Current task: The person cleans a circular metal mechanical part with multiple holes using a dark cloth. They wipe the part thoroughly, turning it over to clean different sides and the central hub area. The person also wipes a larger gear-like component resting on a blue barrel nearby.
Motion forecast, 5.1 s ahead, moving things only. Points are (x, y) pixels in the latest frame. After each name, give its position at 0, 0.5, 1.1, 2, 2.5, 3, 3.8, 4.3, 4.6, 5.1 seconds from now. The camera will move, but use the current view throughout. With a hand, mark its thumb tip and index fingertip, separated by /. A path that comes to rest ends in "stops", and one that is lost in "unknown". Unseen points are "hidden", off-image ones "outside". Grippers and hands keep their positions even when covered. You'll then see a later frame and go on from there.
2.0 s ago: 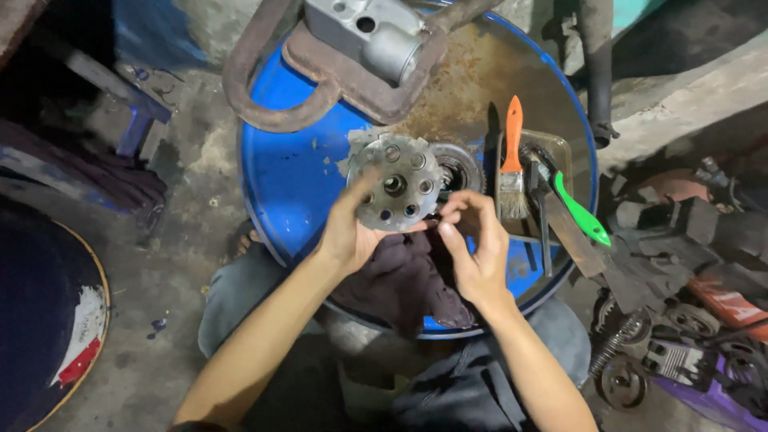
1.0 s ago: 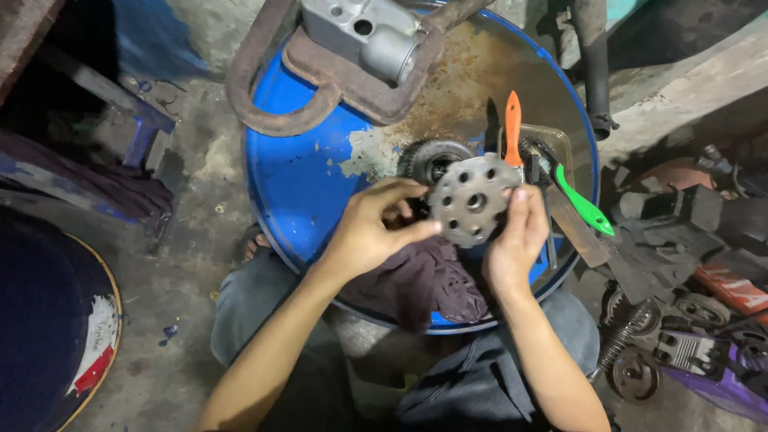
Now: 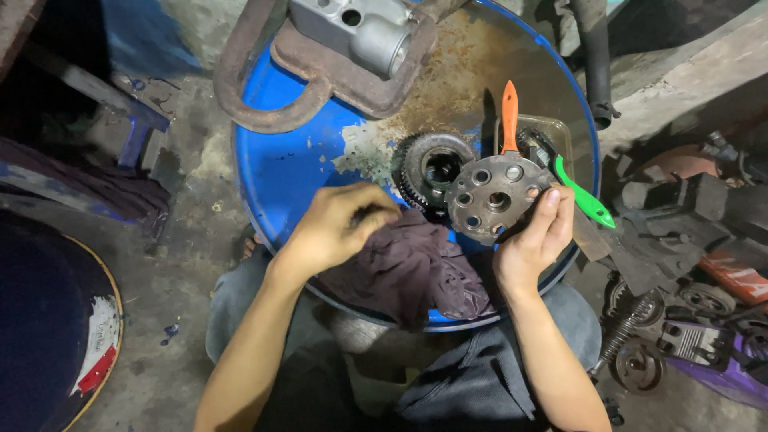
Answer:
round metal plate with holes and hub: (498, 200) (487, 200) (447, 239) (433, 249) (440, 248) (441, 246) (435, 245) (419, 231) (441, 235) (471, 231)
dark purple cloth: (406, 269) (401, 263) (399, 277) (395, 281) (395, 274) (395, 280) (413, 287) (403, 286) (395, 284) (390, 269)
left hand: (390, 219)/(396, 217) (347, 167)/(357, 168) (401, 205)/(412, 206) (420, 216)/(434, 220) (388, 199)/(399, 200) (405, 231)/(407, 210) (407, 267)/(394, 241) (391, 244)/(388, 205) (406, 249)/(408, 216) (381, 188)/(382, 164)
right hand: (558, 190)/(530, 198) (551, 189)/(522, 198) (484, 204)/(473, 222) (460, 219)/(453, 214) (482, 209)/(471, 209) (506, 207)/(495, 204) (493, 191)/(491, 202) (494, 191)/(495, 191) (448, 244)/(444, 223) (496, 216)/(483, 228)

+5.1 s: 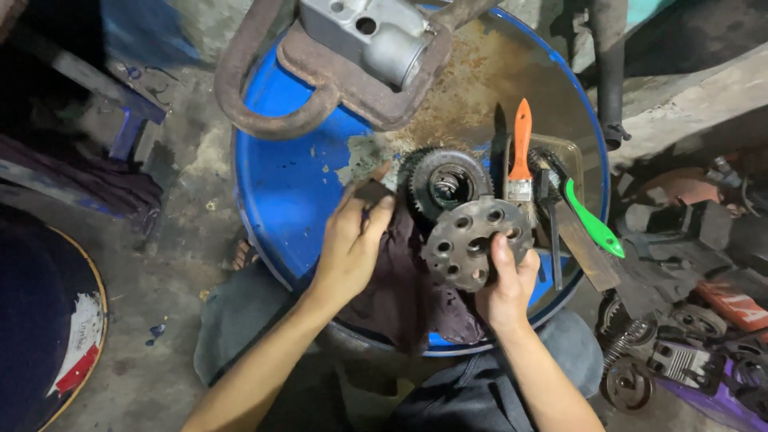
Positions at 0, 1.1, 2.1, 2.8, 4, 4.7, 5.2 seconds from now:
round metal plate with holes and hub: (478, 245) (481, 244) (473, 237) (468, 236) (467, 237) (436, 236) (433, 232)
dark purple cloth: (398, 288) (402, 288) (406, 302) (407, 299) stops
left hand: (390, 198)/(390, 172) (422, 239)/(406, 201) (435, 251)/(437, 202) (418, 231)/(425, 205) (415, 227)/(428, 202) (393, 241)/(398, 182) (387, 248)/(408, 171)
right hand: (504, 231)/(490, 242) (506, 226)/(502, 232) (494, 226)/(498, 233) (496, 229)/(491, 233) (496, 235)/(491, 232) (455, 253)/(449, 277) (451, 244)/(448, 286)

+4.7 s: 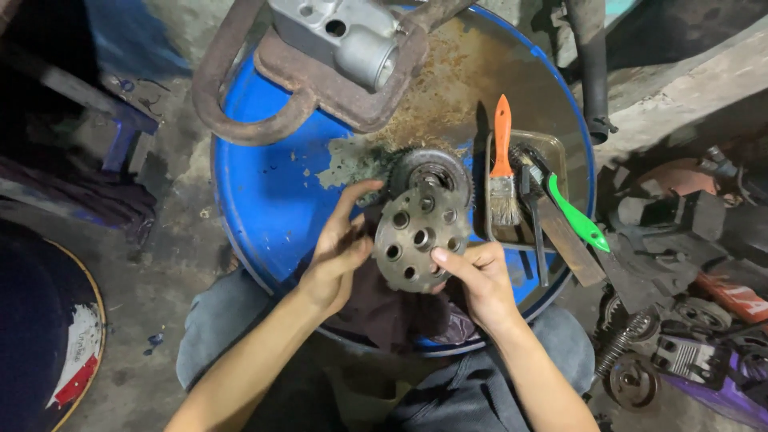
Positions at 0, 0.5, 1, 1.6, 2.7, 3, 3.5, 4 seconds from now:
round metal plate with holes and hub: (421, 238) (419, 233) (445, 237) (430, 260) (442, 246) (460, 245) (451, 255) (447, 242)
dark purple cloth: (390, 306) (389, 301) (390, 303) (391, 316) (385, 289) (389, 278) stops
left hand: (369, 243)/(378, 184) (360, 251)/(385, 173) (331, 208)/(385, 193) (362, 206)/(394, 195) (370, 245)/(402, 173) (387, 298)/(410, 191) (383, 295)/(413, 193) (369, 289)/(397, 179)
right hand: (440, 254)/(435, 278) (437, 245)/(435, 287) (481, 232)/(474, 255) (465, 246)/(462, 266) (410, 290)/(523, 180) (426, 312)/(483, 189) (490, 254)/(460, 261) (403, 275)/(476, 197)

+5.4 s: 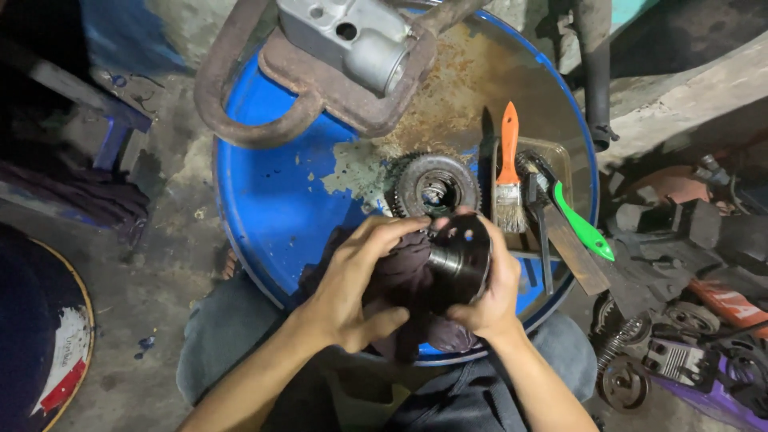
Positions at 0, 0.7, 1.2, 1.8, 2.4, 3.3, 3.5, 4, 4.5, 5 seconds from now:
round metal plate with holes and hub: (457, 262) (461, 261) (473, 268) (447, 274) (418, 279) (421, 277) (413, 285) (431, 293) (411, 283) (442, 255)
dark purple cloth: (398, 288) (382, 284) (382, 277) (390, 319) (386, 330) (381, 334) (381, 335) (388, 338) (382, 333) (394, 314)
left hand: (411, 323)/(424, 221) (377, 242)/(381, 194) (361, 227)/(352, 178) (425, 277)/(425, 243) (405, 264)/(381, 288) (401, 249)/(377, 272) (398, 256)/(378, 280) (403, 270)/(398, 280) (392, 247)/(379, 277) (426, 244)/(416, 239)
right hand: (438, 324)/(463, 212) (407, 308)/(489, 223) (424, 319)/(518, 228) (421, 267)/(465, 236) (413, 305)/(416, 295) (383, 317)/(435, 236) (393, 313)/(415, 268) (393, 315)/(424, 238) (391, 312)/(418, 258) (413, 302)/(439, 220)

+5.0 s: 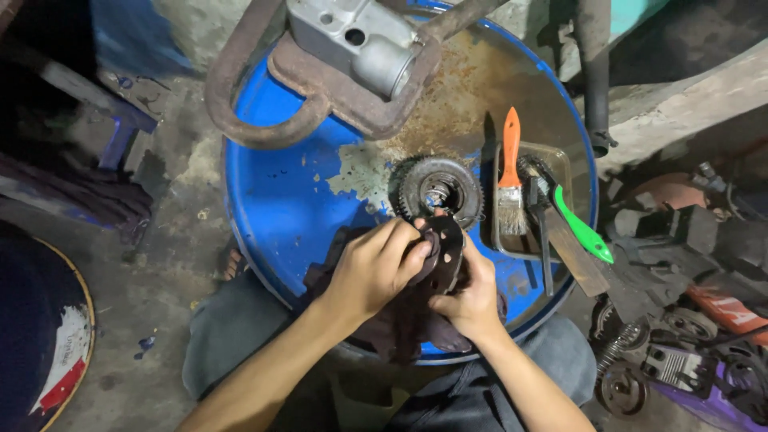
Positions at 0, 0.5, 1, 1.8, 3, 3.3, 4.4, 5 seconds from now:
round metal plate with holes and hub: (443, 257) (419, 257) (430, 230) (403, 240) (425, 220) (403, 231) stops
dark purple cloth: (396, 314) (389, 315) (394, 311) (380, 304) (389, 307) (384, 304) stops
left hand: (428, 246)/(417, 241) (416, 216)/(396, 245) (413, 209)/(407, 231) (395, 199)/(388, 243) (407, 201)/(399, 219) (395, 193)/(391, 229) (382, 208)/(379, 206) (396, 195)/(388, 225)
right hand: (415, 302)/(440, 223) (394, 287)/(441, 217) (401, 291)/(442, 176) (394, 270)/(416, 205) (395, 274)/(436, 169) (392, 256)/(419, 187) (390, 266)/(410, 192) (386, 270)/(408, 194)

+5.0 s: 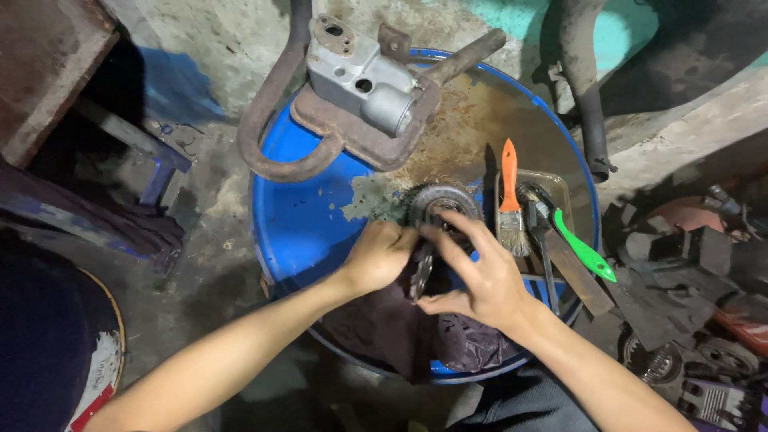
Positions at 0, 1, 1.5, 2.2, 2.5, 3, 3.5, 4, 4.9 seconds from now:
round metal plate with holes and hub: (421, 266) (423, 260) (433, 250) (441, 246) (427, 265) (448, 248) (439, 248) (466, 234) (456, 211)
dark purple cloth: (402, 328) (403, 327) (402, 328) (408, 329) (404, 332) (408, 331) (406, 329) (412, 319) (409, 310)
left hand: (415, 229)/(408, 257) (412, 214)/(408, 248) (414, 229)/(405, 253) (421, 222)/(411, 252) (415, 225)/(411, 253) (426, 231)/(417, 256) (416, 224)/(407, 253) (416, 207)/(420, 210) (402, 214)/(410, 199)
right hand: (407, 295)/(425, 227) (408, 294)/(427, 217) (408, 298)/(439, 204) (424, 291)/(445, 209) (410, 289)/(432, 227) (419, 301)/(445, 210) (412, 305)/(442, 200) (493, 250)/(460, 191) (494, 195)/(473, 203)

